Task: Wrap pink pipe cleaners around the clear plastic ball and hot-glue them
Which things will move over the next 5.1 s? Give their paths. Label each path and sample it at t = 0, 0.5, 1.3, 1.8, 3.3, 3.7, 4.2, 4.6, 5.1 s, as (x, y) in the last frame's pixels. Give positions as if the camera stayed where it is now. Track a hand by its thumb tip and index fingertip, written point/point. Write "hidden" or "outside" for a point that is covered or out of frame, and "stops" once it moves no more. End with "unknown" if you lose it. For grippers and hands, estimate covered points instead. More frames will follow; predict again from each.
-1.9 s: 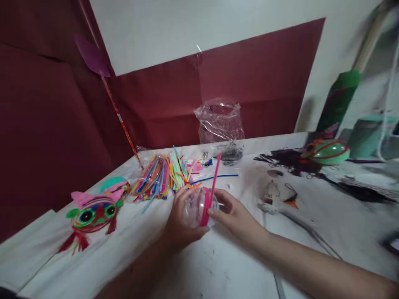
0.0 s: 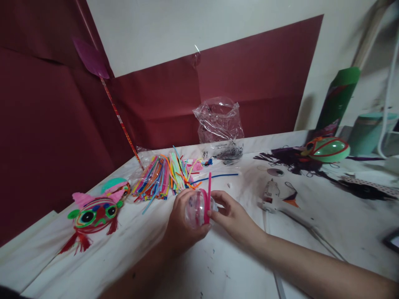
right hand: (207, 211)/(207, 197) (208, 212)/(207, 196) (210, 213)/(206, 193) (207, 219)/(205, 198) (207, 212)/(206, 198) (206, 215)/(204, 192) (207, 215)/(206, 198) (208, 217)/(205, 198) (211, 215)/(207, 199)

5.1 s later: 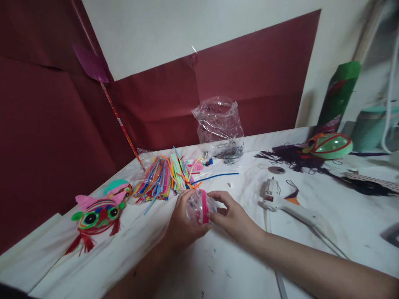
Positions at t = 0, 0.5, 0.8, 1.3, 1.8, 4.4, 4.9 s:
pink pipe cleaner: (204, 207) (203, 205) (205, 207) (203, 206) (192, 208) (196, 207) (201, 205)
white hot glue gun: (283, 202) (283, 202) (283, 202) (283, 202) (283, 202) (254, 210) (247, 234)
left hand: (208, 223)/(196, 192) (208, 220)/(193, 192) (208, 223)/(194, 193) (208, 219)/(194, 193) (197, 207)/(188, 191) (201, 222)/(189, 193) (203, 223)/(191, 193)
right hand: (211, 215)/(207, 198) (209, 210)/(206, 197) (209, 210)/(205, 197) (208, 210)/(205, 197) (207, 208)/(206, 196) (255, 211)/(248, 212) (248, 246)/(255, 254)

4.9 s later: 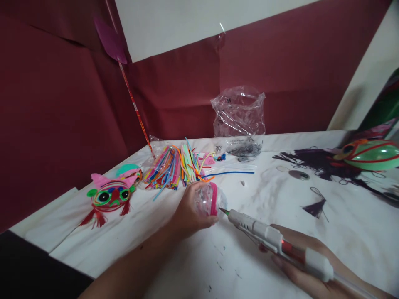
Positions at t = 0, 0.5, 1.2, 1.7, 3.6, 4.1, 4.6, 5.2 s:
white hot glue gun: (271, 238) (271, 239) (271, 242) (273, 244) (274, 246) (285, 214) (291, 196) (298, 205)
left hand: (216, 218)/(205, 185) (217, 220)/(207, 187) (218, 220)/(208, 187) (219, 221)/(208, 186) (221, 224)/(208, 187) (222, 224)/(208, 187) (217, 216)/(204, 184) (217, 219)/(202, 184)

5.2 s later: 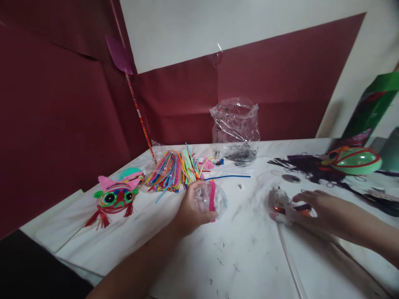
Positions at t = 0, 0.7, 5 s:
pink pipe cleaner: (212, 198) (220, 201) (214, 197)
white hot glue gun: (288, 203) (297, 214) (277, 218)
left hand: (218, 216)/(204, 185) (222, 219)/(212, 187) (216, 213)/(205, 185)

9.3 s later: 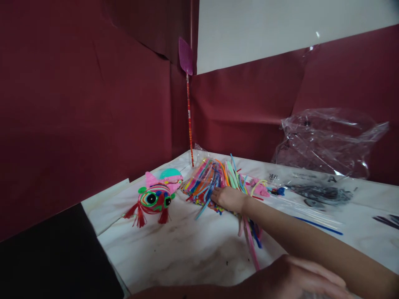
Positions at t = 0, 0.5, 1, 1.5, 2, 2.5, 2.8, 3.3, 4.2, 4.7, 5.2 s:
right hand: (213, 205)/(211, 202) (231, 208)/(227, 214) outside outside outside outside outside outside outside outside outside

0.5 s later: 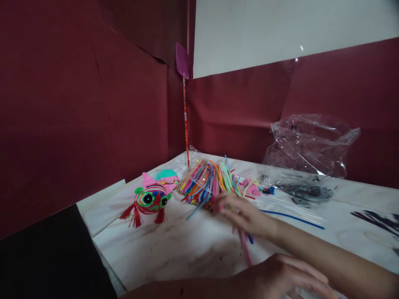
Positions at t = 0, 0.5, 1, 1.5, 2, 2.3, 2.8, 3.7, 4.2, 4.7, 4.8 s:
clear plastic ball: hidden (308, 294) outside outside outside outside outside outside outside outside outside
pink pipe cleaner: hidden (310, 291) outside outside outside outside outside outside outside outside outside
right hand: (225, 206)/(221, 212) outside outside outside outside outside outside outside outside outside outside

